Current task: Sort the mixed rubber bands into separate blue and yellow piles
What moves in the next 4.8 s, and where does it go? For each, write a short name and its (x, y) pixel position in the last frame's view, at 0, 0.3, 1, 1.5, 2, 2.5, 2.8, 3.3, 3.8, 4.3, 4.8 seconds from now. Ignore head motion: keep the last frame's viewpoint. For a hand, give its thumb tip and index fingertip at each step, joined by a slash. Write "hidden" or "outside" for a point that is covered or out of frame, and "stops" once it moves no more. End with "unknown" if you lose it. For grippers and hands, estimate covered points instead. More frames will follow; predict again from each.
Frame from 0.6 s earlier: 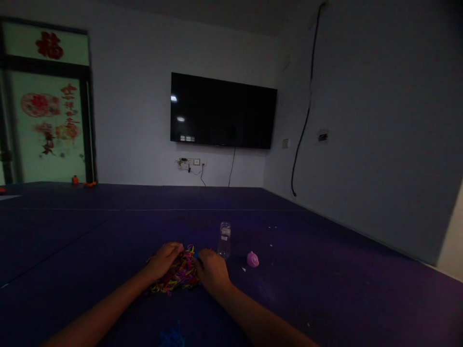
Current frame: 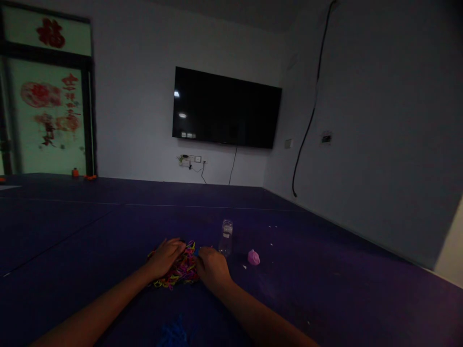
small bunch of blue rubber bands: (196, 253) (196, 253) (197, 254) (196, 254) (196, 255) (195, 254) (196, 253) (195, 254) (192, 250) (188, 260) (191, 264)
left hand: (185, 245)/(189, 251) (185, 246)/(190, 248) (184, 241)/(189, 248) (183, 241)/(185, 250) (185, 245)/(187, 254) (186, 249)/(187, 258) (186, 249)/(186, 259) (184, 245)/(186, 247) (186, 244)/(188, 244) (182, 256)/(185, 253) (182, 263)/(188, 252)
right hand: (197, 259)/(198, 263) (197, 259)/(197, 262) (197, 261)/(197, 263) (197, 260)/(197, 263) (197, 261)/(196, 263) (197, 261)/(196, 264) (196, 262)/(196, 264) (197, 260)/(197, 264) (193, 261)/(187, 253) (190, 269)/(184, 266) (194, 274)/(188, 275)

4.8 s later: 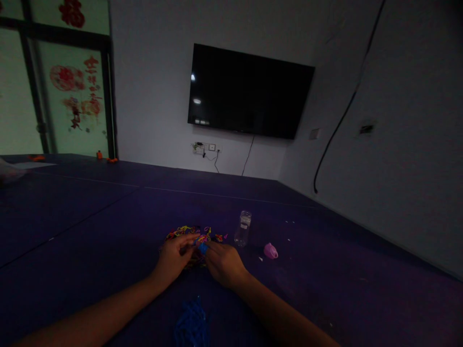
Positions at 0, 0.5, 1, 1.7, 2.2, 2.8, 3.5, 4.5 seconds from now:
left hand: (196, 246)/(202, 237) (195, 248)/(198, 246) (198, 248)/(199, 247) (202, 247)/(198, 245) (200, 246)/(198, 244) (199, 246)/(199, 242) (200, 247)/(199, 243) (203, 249)/(204, 248)

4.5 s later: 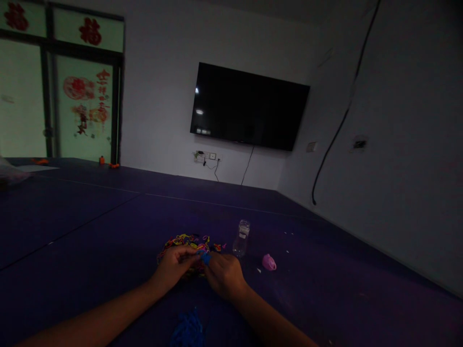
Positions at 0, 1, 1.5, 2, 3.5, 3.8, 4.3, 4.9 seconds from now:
left hand: (201, 258)/(202, 258) (200, 256)/(200, 253) (200, 252)/(199, 253) stops
right hand: (206, 266)/(204, 267) (204, 267)/(202, 267) (205, 267)/(201, 265) (205, 267)/(203, 270) (204, 270)/(206, 277) stops

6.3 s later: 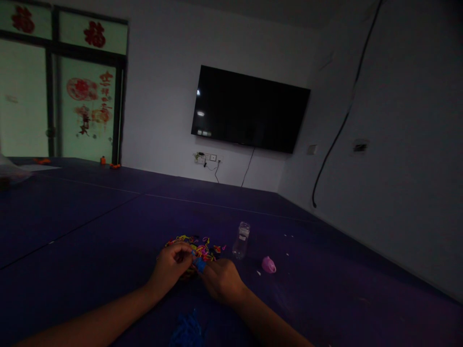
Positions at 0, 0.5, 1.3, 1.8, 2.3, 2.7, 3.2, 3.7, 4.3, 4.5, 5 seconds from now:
small bunch of blue rubber bands: (200, 264) (200, 262) (204, 261) (201, 263) (199, 266) (201, 263) (203, 263) (203, 262) (204, 263) (205, 264) (211, 264)
left hand: (192, 255)/(193, 257) (193, 258)/(196, 256) (193, 256)/(196, 257) (195, 255)/(197, 259) (193, 254)/(197, 256) (196, 255)/(199, 258) (195, 258)/(198, 257) (195, 259)/(198, 258) (195, 265)/(202, 261) (195, 268)/(204, 263) (199, 279)/(213, 266)

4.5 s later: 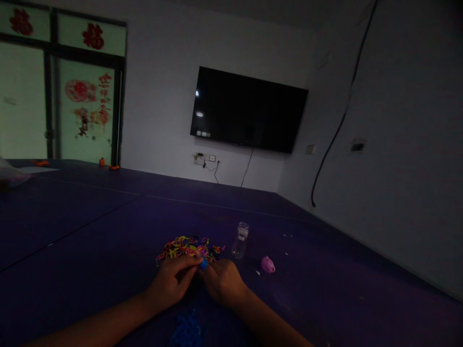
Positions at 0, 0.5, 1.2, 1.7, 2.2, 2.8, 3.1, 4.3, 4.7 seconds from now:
small bunch of blue rubber bands: (204, 264) (210, 264) (206, 262) (200, 271) (189, 289) (188, 316) (185, 325) (189, 325) (191, 324)
left hand: (194, 269)/(203, 263) (198, 279)/(212, 266) (198, 266)/(206, 261) (193, 275)/(203, 264) (189, 301)/(197, 280) (195, 343)/(200, 306) (194, 340)/(199, 320) (191, 337)/(194, 328) (191, 332)/(192, 328)
right hand: (202, 274)/(201, 275) (209, 271)/(209, 281) (204, 269)/(204, 274) (203, 287)/(198, 288) (185, 323)/(186, 317) (216, 304)/(182, 299) (213, 307)/(175, 327) (221, 302)/(183, 331) (224, 299)/(185, 325)

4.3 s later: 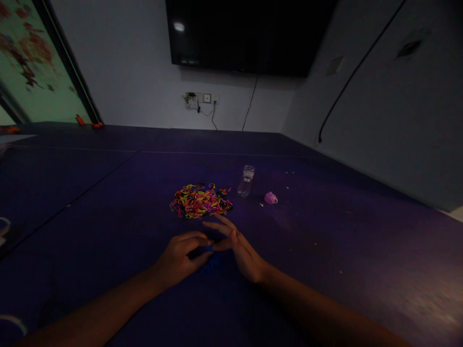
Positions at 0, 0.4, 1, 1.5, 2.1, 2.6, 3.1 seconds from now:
left hand: (211, 253)/(213, 248) (211, 251)/(211, 248) (209, 251)/(211, 248) (209, 249)/(209, 251) (214, 256)/(215, 249) (211, 253)/(213, 250) (207, 241)/(210, 249)
right hand: (234, 232)/(204, 251) (236, 230)/(205, 248) (235, 230)/(208, 248) (236, 226)/(211, 247) (224, 243)/(202, 256) (232, 232)/(210, 250) (231, 224)/(211, 230)

